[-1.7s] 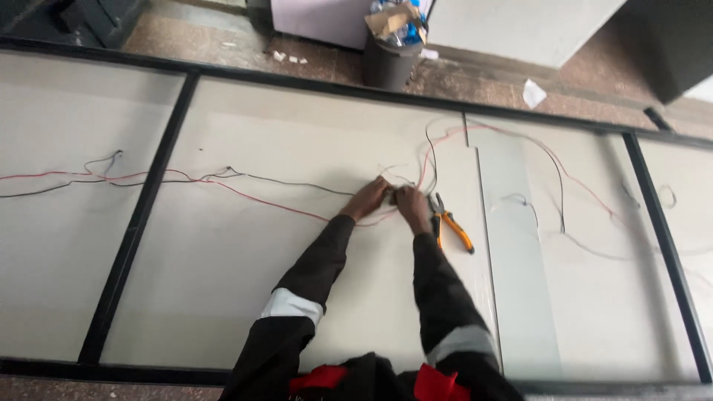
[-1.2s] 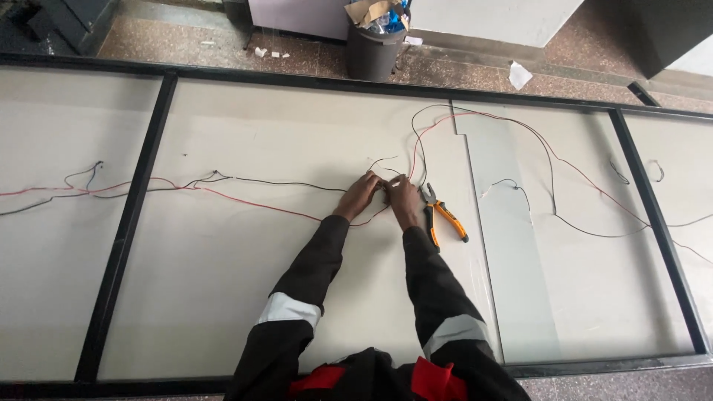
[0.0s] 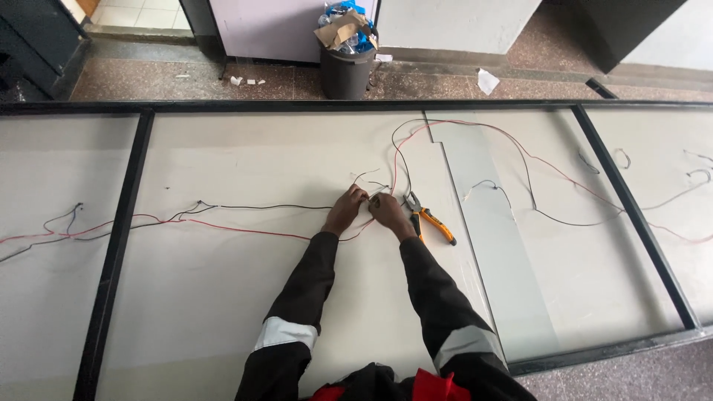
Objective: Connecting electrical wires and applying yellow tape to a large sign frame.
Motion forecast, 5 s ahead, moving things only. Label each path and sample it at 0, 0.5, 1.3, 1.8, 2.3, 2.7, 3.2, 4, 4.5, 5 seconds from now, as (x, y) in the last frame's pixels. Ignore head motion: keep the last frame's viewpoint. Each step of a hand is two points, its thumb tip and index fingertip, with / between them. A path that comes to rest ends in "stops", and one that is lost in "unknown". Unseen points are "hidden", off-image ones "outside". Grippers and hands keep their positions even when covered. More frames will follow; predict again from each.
black electrical wires: (369, 199) (365, 194) (371, 197) (363, 196) (365, 197) (367, 197) (366, 201) (164, 210) stops
left hand: (366, 197)/(367, 196) (367, 190)/(364, 191) (364, 192)/(364, 191) (363, 193)/(362, 191) (364, 193)/(367, 192) (365, 193)/(365, 193) (360, 206)/(363, 196) (347, 282)/(340, 264) (252, 295)/(246, 286) (24, 341)/(28, 339)
right hand: (370, 205)/(372, 200) (365, 194)/(370, 196) (381, 188)/(379, 188) (365, 194)/(363, 196) (362, 200)/(367, 197) (364, 200)/(367, 194) (368, 201)/(371, 200) (362, 241)/(361, 235) (260, 286)/(254, 279) outside

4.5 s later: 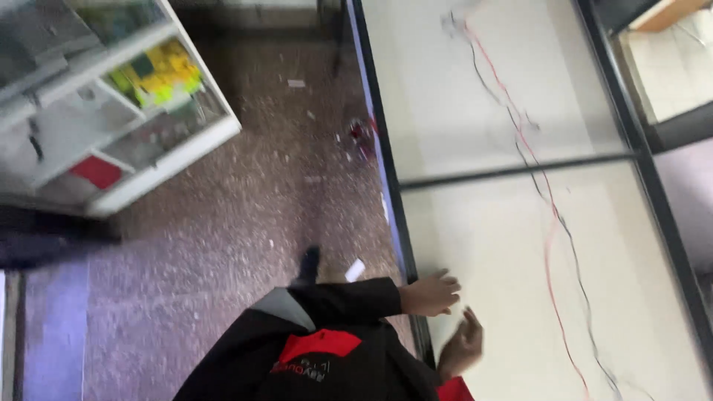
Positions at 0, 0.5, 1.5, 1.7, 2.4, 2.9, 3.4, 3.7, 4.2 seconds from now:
yellow tape roll: hidden hidden outside outside outside outside outside outside (234, 3)
left hand: (448, 310)/(451, 299) (348, 179)/(348, 178) outside outside outside outside outside outside (236, 20)/(248, 1)
right hand: (466, 320)/(467, 311) (339, 169)/(338, 168) (306, 95)/(300, 96) (293, 56)/(292, 59) outside outside outside outside outside

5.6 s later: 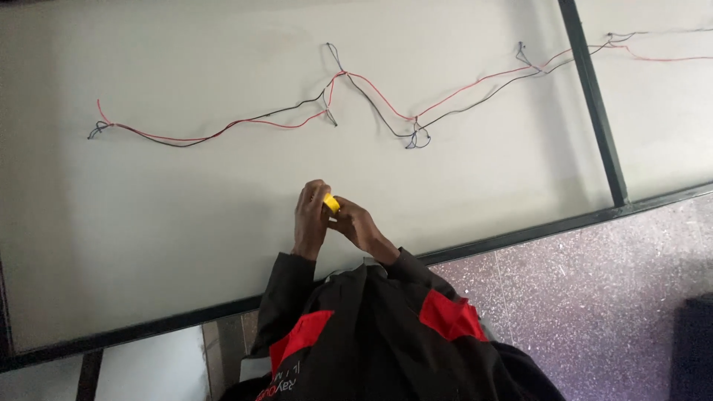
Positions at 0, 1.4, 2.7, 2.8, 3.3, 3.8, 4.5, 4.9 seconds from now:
yellow tape roll: (331, 204) (336, 190) (324, 211) (322, 220) (318, 199) (356, 204) (458, 158) (434, 156)
left hand: (331, 197)/(331, 190) (325, 194)/(326, 194) (307, 201)/(303, 196) (305, 202)/(302, 200) (252, 210)/(250, 216) (8, 264)/(16, 260) (40, 211)/(38, 225) (67, 205)/(73, 222)
right hand: (334, 206)/(326, 206) (333, 208)/(337, 197) (320, 235)/(327, 216) (324, 241)/(326, 221) (316, 204)/(312, 198) (359, 191)/(354, 200) (460, 142)/(462, 152) (433, 146)/(436, 153)

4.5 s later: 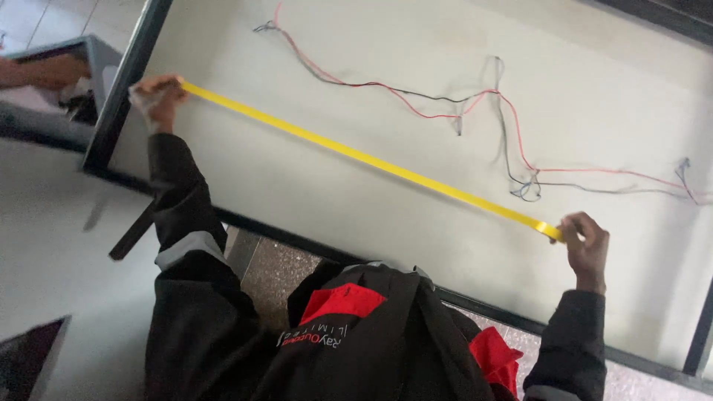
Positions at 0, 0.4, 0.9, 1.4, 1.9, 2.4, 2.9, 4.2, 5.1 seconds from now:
yellow tape roll: (551, 232) (528, 217) (508, 214) (496, 207) (489, 206) (483, 204) (480, 202) (501, 207) outside
left hand: (181, 69)/(172, 79) (200, 75)/(195, 92) (183, 86)/(181, 89) (174, 85)/(162, 90) (171, 93)/(174, 89) (240, 102)/(202, 86) (388, 197)/(375, 152) (453, 219)/(453, 180) (444, 215)/(449, 183)
right hand: (564, 218)/(559, 229) (533, 207)/(531, 215) (516, 204)/(515, 212) (504, 198)/(505, 208) (499, 198)/(498, 208) (494, 196)/(493, 205) (488, 195)/(488, 198) (497, 204)/(489, 193) outside

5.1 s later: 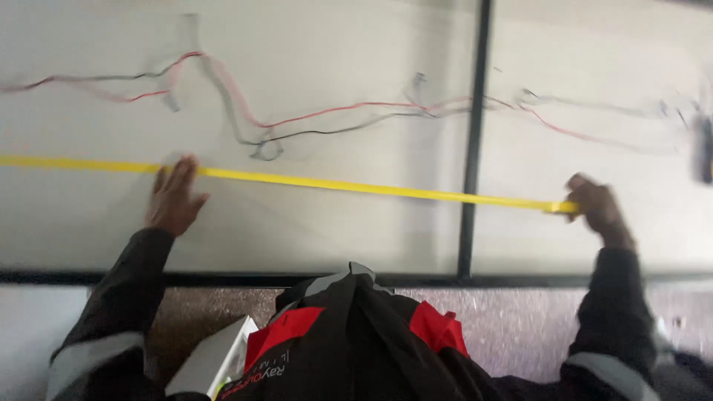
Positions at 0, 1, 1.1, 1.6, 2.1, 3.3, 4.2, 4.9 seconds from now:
yellow tape roll: (563, 208) (643, 218) (639, 224) (611, 211) (615, 216) (580, 223) (573, 209) (538, 207)
left hand: (207, 196)/(195, 161) (306, 199)/(304, 165) (328, 198)/(327, 165) (435, 213)/(446, 183) (444, 207)/(433, 181) (427, 216)/(428, 204) (443, 216)/(447, 189) (485, 203)/(488, 186)
right hand: (568, 197)/(564, 206) (683, 211)/(643, 209) (670, 219)/(634, 212) (632, 205)/(594, 196) (629, 228)/(601, 203) (585, 239)/(558, 211) (569, 220)/(544, 200) (540, 208)/(520, 194)

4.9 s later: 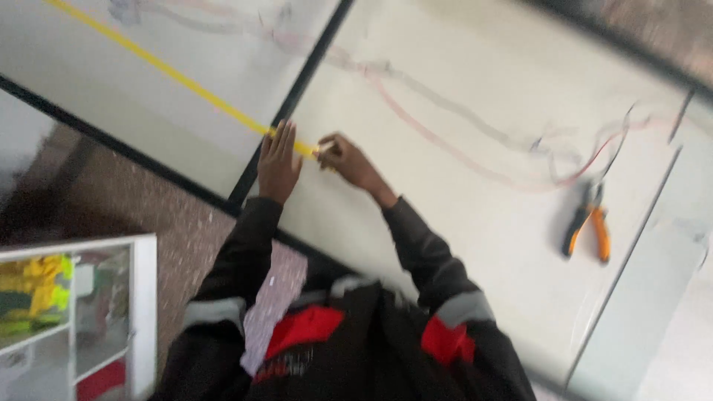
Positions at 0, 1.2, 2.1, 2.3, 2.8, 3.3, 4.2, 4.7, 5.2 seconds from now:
yellow tape roll: (324, 155) (394, 188) (554, 245) (556, 235) (478, 223) (475, 213) (462, 209) (508, 229) outside
left hand: (302, 147)/(295, 120) (330, 138)/(336, 133) (314, 179)/(292, 120) (296, 155)/(285, 122) (315, 162)/(290, 121) (321, 166)/(293, 130) (460, 240)/(449, 195) (443, 230)/(436, 187) (464, 224)/(453, 181)
right hand: (312, 148)/(316, 138) (385, 187)/(396, 173) (607, 241)/(569, 235) (600, 220)/(568, 225) (510, 206)/(485, 217) (509, 193)/(482, 205) (467, 198)/(457, 197) (516, 208)/(499, 200) outside

